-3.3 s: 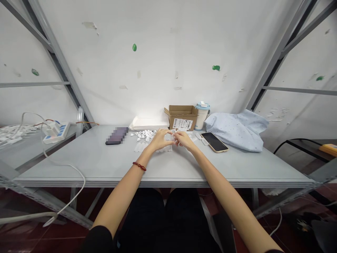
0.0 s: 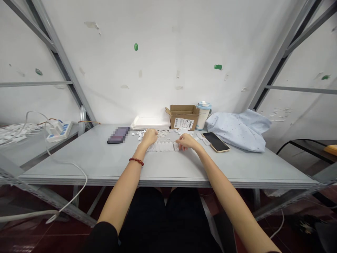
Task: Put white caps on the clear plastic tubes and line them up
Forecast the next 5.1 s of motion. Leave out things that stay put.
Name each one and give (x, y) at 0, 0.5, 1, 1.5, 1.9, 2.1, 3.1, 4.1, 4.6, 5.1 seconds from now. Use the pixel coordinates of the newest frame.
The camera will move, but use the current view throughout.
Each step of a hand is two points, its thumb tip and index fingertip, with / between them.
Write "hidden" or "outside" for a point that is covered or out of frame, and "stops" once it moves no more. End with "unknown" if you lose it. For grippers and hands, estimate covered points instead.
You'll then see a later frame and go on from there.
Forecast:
right hand: (177, 143)/(179, 146) (173, 147)/(176, 143) (172, 146)/(177, 144) (179, 134)/(178, 135) (171, 130)/(168, 129) (169, 130)/(167, 129) (174, 132)/(177, 131) (170, 135)/(174, 134) (169, 135)/(169, 131) (174, 131)/(175, 130)

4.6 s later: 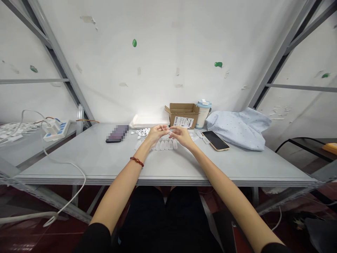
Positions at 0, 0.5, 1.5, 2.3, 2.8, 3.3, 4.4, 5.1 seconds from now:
clear plastic tube: (170, 131) (174, 132) (178, 140) (179, 143) stops
left hand: (169, 131)/(167, 127) (172, 134)/(172, 126) (181, 146)/(180, 139) (180, 149)/(180, 142) (179, 150)/(178, 140) (173, 137)/(172, 135) (158, 135)/(164, 131) (165, 130)/(167, 127)
right hand: (169, 133)/(169, 130) (174, 130)/(175, 129) (180, 139)/(180, 142) (180, 142)/(181, 144) (179, 143)/(181, 143) (181, 140)/(182, 142) (186, 140)/(179, 138) (178, 135)/(176, 134)

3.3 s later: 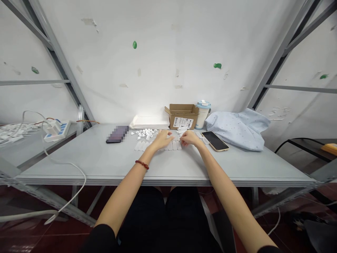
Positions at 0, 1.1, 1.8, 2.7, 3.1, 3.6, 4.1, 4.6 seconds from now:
clear plastic tube: hidden (181, 137) (177, 133) (172, 133) (173, 132) (178, 137) (182, 141) (182, 143)
left hand: (173, 138)/(172, 135) (158, 136)/(164, 131) (164, 131)/(167, 128) (171, 132)/(170, 129) (171, 133)/(172, 130) (180, 141)/(182, 132) (184, 144)/(183, 137) (185, 147)/(184, 142)
right hand: (181, 141)/(181, 142) (186, 140)/(179, 138) (178, 136)/(176, 134) (172, 137)/(171, 134) (171, 135)/(171, 131) (176, 134)/(176, 135) (180, 140)/(183, 142) (182, 142)/(184, 144)

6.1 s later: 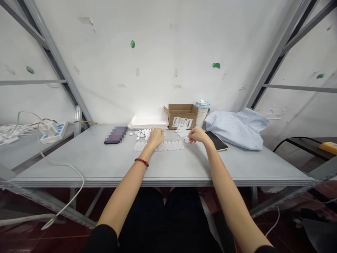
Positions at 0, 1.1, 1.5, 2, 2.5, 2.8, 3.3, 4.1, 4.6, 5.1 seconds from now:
clear plastic tube: (187, 140) (187, 139) (182, 134) (177, 129) (176, 127) (175, 130) stops
left hand: (162, 133)/(165, 134) (160, 132)/(165, 130) (166, 131)/(168, 130) (170, 131)/(170, 129) (170, 130)/(170, 129) (172, 129)/(170, 128) (174, 130)/(172, 130) (172, 130)/(168, 129) (173, 131)/(171, 129) (178, 137)/(176, 129)
right hand: (187, 138)/(188, 139) (189, 143)/(185, 140) (185, 137)/(184, 135) (180, 127)/(182, 126) (179, 127)/(182, 126) (178, 130)/(180, 129) (177, 130)/(179, 130) (170, 136)/(169, 131) (171, 131)/(173, 131) (173, 129)/(174, 131)

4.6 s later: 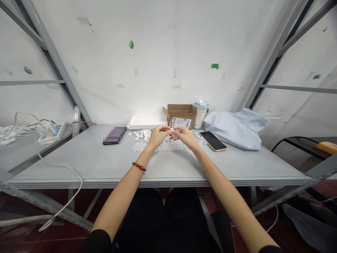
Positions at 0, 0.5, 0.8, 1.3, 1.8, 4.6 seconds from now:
clear plastic tube: (172, 131) (172, 132) (171, 134) (148, 152) (137, 162) (137, 161)
left hand: (172, 131)/(170, 129) (177, 137)/(175, 129) (177, 138)/(175, 131) (149, 158)/(151, 147) (136, 167)/(140, 156) unknown

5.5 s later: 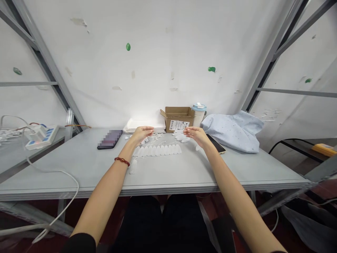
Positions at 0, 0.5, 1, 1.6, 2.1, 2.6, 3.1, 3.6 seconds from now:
clear plastic tube: (198, 147) (198, 147) (198, 146) (188, 135) (167, 138) (166, 140) stops
left hand: (154, 130)/(153, 129) (153, 130)/(152, 128) (151, 139)/(156, 140) (152, 137)/(156, 137) (163, 137)/(162, 136) (165, 138)/(163, 137) (164, 137)/(163, 137) (164, 136)/(163, 140)
right hand: (187, 130)/(186, 129) (190, 128)/(191, 129) (204, 146)/(196, 145) (189, 139)/(188, 136) (170, 141)/(169, 139) (168, 143)/(167, 140) (168, 140)/(167, 138) (165, 144)/(163, 136)

